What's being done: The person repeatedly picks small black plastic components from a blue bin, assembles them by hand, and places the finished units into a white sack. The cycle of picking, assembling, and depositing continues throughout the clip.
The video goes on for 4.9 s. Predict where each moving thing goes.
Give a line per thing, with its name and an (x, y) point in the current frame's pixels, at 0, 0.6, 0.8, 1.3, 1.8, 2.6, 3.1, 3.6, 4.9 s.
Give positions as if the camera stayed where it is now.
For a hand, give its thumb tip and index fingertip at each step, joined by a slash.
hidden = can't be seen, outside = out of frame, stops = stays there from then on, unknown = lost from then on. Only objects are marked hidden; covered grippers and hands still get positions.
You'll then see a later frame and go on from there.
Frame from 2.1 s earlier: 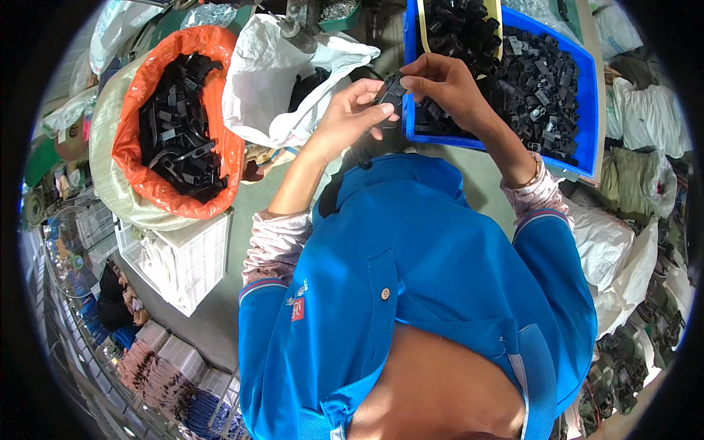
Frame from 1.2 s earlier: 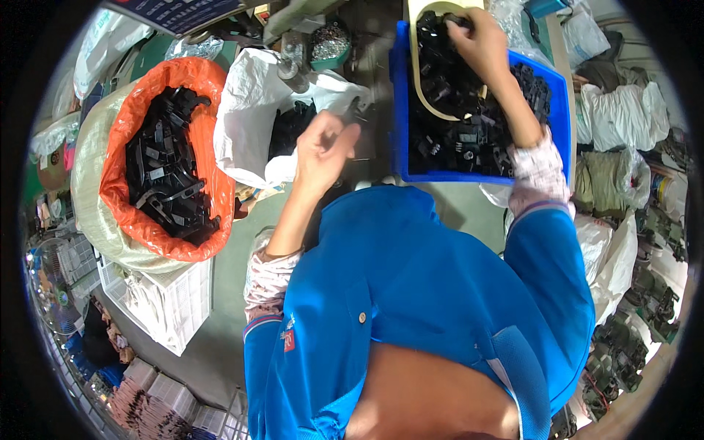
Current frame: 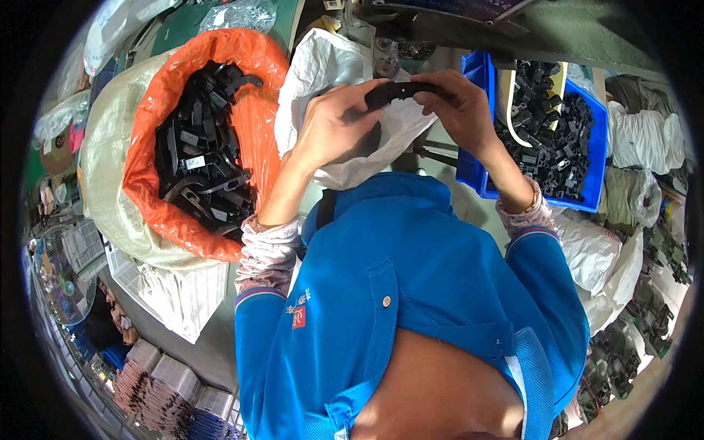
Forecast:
curved black plastic arm with forked end: (354, 109) (353, 70) (359, 64) (354, 65) (361, 61) hidden hidden hidden hidden
curved black plastic arm with forked end: hidden hidden hidden hidden hidden (202, 86) (291, 95) (359, 197) (472, 166)
black plastic hinge piece: (424, 90) (416, 60) (417, 59) (410, 58) (412, 53) hidden hidden hidden hidden
left hand: (376, 116)/(378, 96) (371, 79)/(388, 47) (378, 72)/(376, 51) (369, 76)/(362, 63) (374, 75)/(367, 59) (200, 90)/(203, 79) (272, 137)/(262, 117) (392, 203)/(380, 171) (492, 177)/(493, 158)
right hand: (417, 98)/(412, 80) (414, 68)/(409, 51) (411, 68)/(409, 55) (432, 43)/(424, 39) (422, 53)/(416, 38) (419, 54)/(412, 58) (404, 45)/(396, 50) (383, 81)/(383, 72) (518, 162)/(517, 156)

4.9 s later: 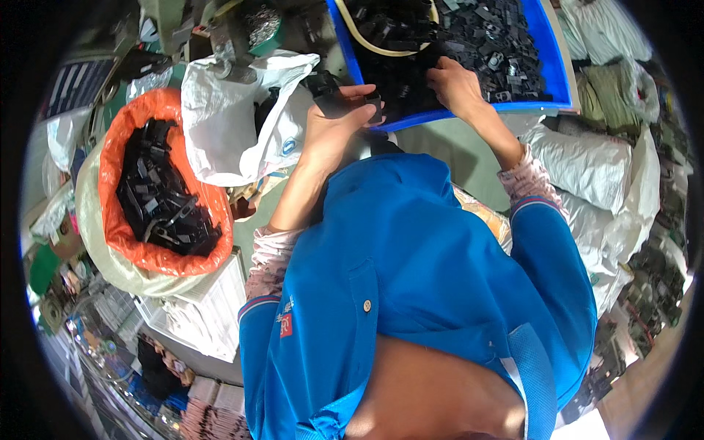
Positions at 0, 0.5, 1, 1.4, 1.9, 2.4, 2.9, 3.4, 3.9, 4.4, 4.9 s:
curved black plastic arm with forked end: (345, 109) (316, 115) (271, 135) (266, 125) (275, 131) (302, 138) (314, 139) (314, 140) (316, 139) (313, 127) (309, 100)
small black plastic insert: (432, 68) (348, 99) (300, 106) (302, 91) (311, 64) (308, 73) (315, 79) (316, 85) (318, 91) (318, 90) hidden
left hand: (373, 109)/(372, 89) (347, 113)/(337, 97) (294, 110)/(282, 106) (284, 104)/(283, 107) (264, 112)/(271, 104) (304, 127)/(306, 109) (317, 128)/(315, 103) (317, 127)/(317, 102) (318, 122)/(320, 104) (323, 111)/(313, 97) (315, 103)/(304, 107)
right hand: (437, 82)/(433, 76) (360, 92)/(352, 88) (313, 110)/(308, 101) (316, 90)/(307, 82) (326, 50)/(310, 49) (314, 58)/(307, 55) (320, 67)/(317, 66) (317, 74)/(317, 72) (320, 82)/(319, 79) (322, 85)/(322, 80) (340, 74)/(334, 73)

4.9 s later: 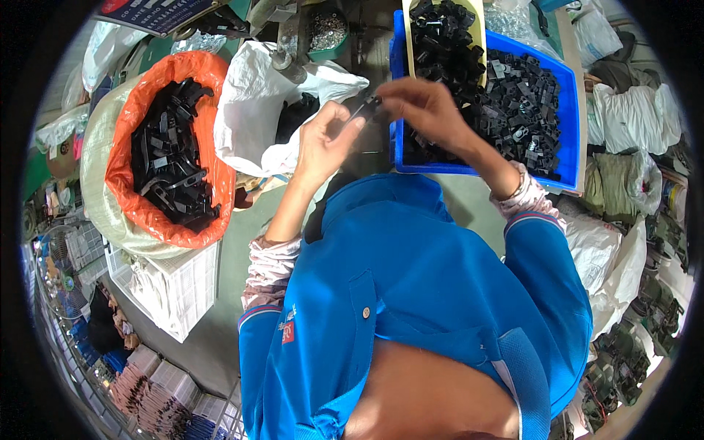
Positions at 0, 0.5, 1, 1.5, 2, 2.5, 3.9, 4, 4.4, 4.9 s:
curved black plastic arm with forked end: (352, 119) (321, 116) (276, 108) (257, 91) (254, 63) (253, 66) hidden hidden hidden hidden
curved black plastic arm with forked end: (198, 93) (198, 93) (198, 93) (198, 93) (198, 93) (198, 93) (198, 99) (190, 105) (170, 123) (252, 123)
black plastic hinge piece: hidden (438, 38) (326, 74) (298, 68) (302, 48) (298, 47) hidden hidden hidden hidden
left hand: (357, 123)/(346, 123) (332, 112)/(318, 120) (297, 109)/(280, 112) (270, 94)/(270, 79) (270, 68)/(255, 59) (267, 70)/(263, 58) (205, 104)/(206, 95) (198, 107)/(199, 96) (166, 138)/(169, 130) (263, 134)/(253, 109)
right hand: (389, 106)/(383, 102) (435, 41)/(432, 23) (326, 83)/(321, 68) (289, 79)/(288, 64) (299, 55)/(299, 47) (305, 56)/(305, 43) (346, 40)/(354, 37) (341, 41)/(343, 39) (282, 46)/(283, 49) (422, 136)/(420, 125)

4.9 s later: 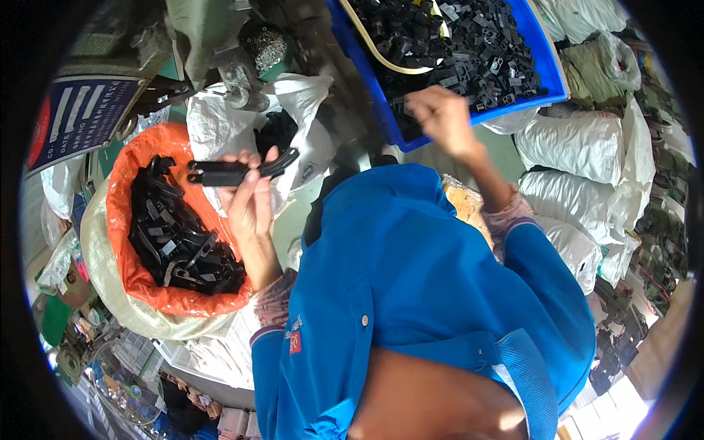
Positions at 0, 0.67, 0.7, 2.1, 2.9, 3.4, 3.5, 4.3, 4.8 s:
curved black plastic arm with forked end: (242, 173) (380, 119) (386, 117) (321, 145) (297, 138) (284, 143) (284, 144) (342, 166) (350, 164)
small black plastic insert: hidden (451, 85) (447, 87) (337, 121) (330, 103) (320, 102) (320, 103) (340, 100) (345, 102)
left hand: (256, 175)/(233, 156) (401, 104)/(401, 92) (406, 101)/(405, 89) (353, 127)/(331, 113) (315, 117)/(308, 114) (304, 118)/(300, 112) (298, 124)/(292, 114) (349, 150)/(341, 124) (356, 147)/(350, 124)
right hand: (409, 108)/(403, 98) (458, 88)/(453, 82) (455, 91)/(449, 86) (354, 115)/(333, 106) (347, 94)/(334, 88) (333, 93)/(320, 87) (335, 90)/(320, 86) (347, 83)/(336, 83) (350, 86)/(339, 85)

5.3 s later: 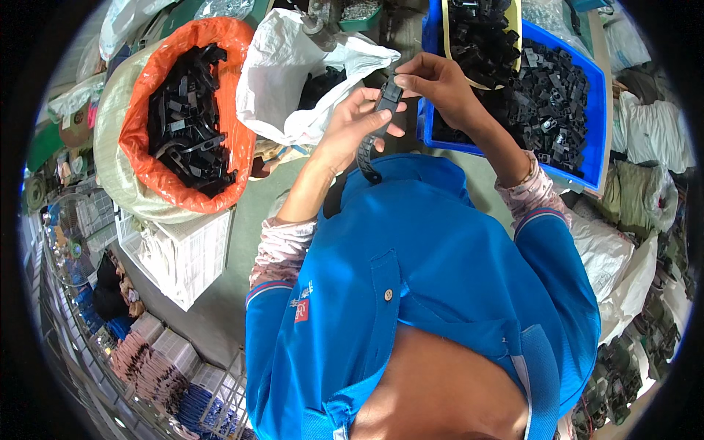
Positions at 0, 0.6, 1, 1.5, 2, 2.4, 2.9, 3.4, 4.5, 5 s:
curved black plastic arm with forked end: (375, 128) (378, 109) (378, 101) (365, 98) (323, 79) (307, 70) (297, 48) (300, 31) (256, 68) hidden
black plastic hinge piece: hidden hidden hidden (484, 37) (380, 44) (359, 38) (340, 27) (338, 13) (293, 65) hidden
left hand: (387, 111)/(391, 98) (393, 105)/(376, 92) (393, 103)/(381, 105) (368, 82)/(363, 85) (336, 77)/(321, 78) (313, 68)/(306, 58) (290, 48)/(297, 22) (300, 37)/(297, 22) (228, 92)/(217, 66) (136, 138)/(126, 139)
right hand: (401, 81)/(398, 77) (404, 93)/(403, 96) (473, 62)/(466, 48) (487, 48)/(477, 31) (383, 46)/(375, 33) (353, 45)/(349, 29) (330, 31)/(325, 14) (333, 19)/(335, 12) (403, 11)/(401, 5) (323, 9)/(321, 9)

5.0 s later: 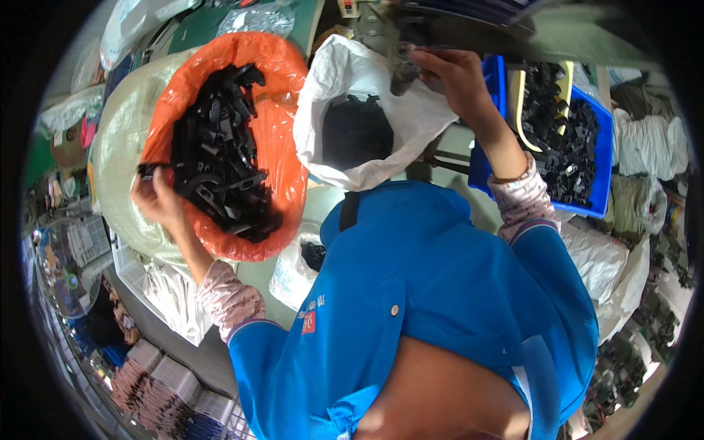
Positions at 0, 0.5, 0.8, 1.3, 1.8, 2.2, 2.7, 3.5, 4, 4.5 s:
curved black plastic arm with forked end: (157, 170) (294, 128) (421, 156) (476, 170) (469, 174) (498, 168) (516, 168) (510, 169) (480, 170) (450, 160)
small black plastic insert: hidden hidden hidden hidden hidden (523, 175) (538, 181) (541, 167) (507, 166) (480, 146)
left hand: (157, 173)/(144, 174) (256, 115)/(275, 92) (416, 131)/(428, 124) (500, 162)/(496, 148) (487, 161)/(486, 147) (519, 175)/(513, 161) (536, 173)/(530, 163) (530, 172)/(529, 155) (505, 177)/(502, 159) (480, 150)/(468, 133)
right hand: (416, 56)/(408, 53) (405, 109)/(405, 102) (512, 165)/(512, 156) (517, 174)/(521, 162) (505, 163)/(506, 158) (533, 175)/(528, 174) (542, 188)/(544, 179) (549, 171)/(546, 157) (519, 163)/(517, 158) (499, 155)/(491, 138)

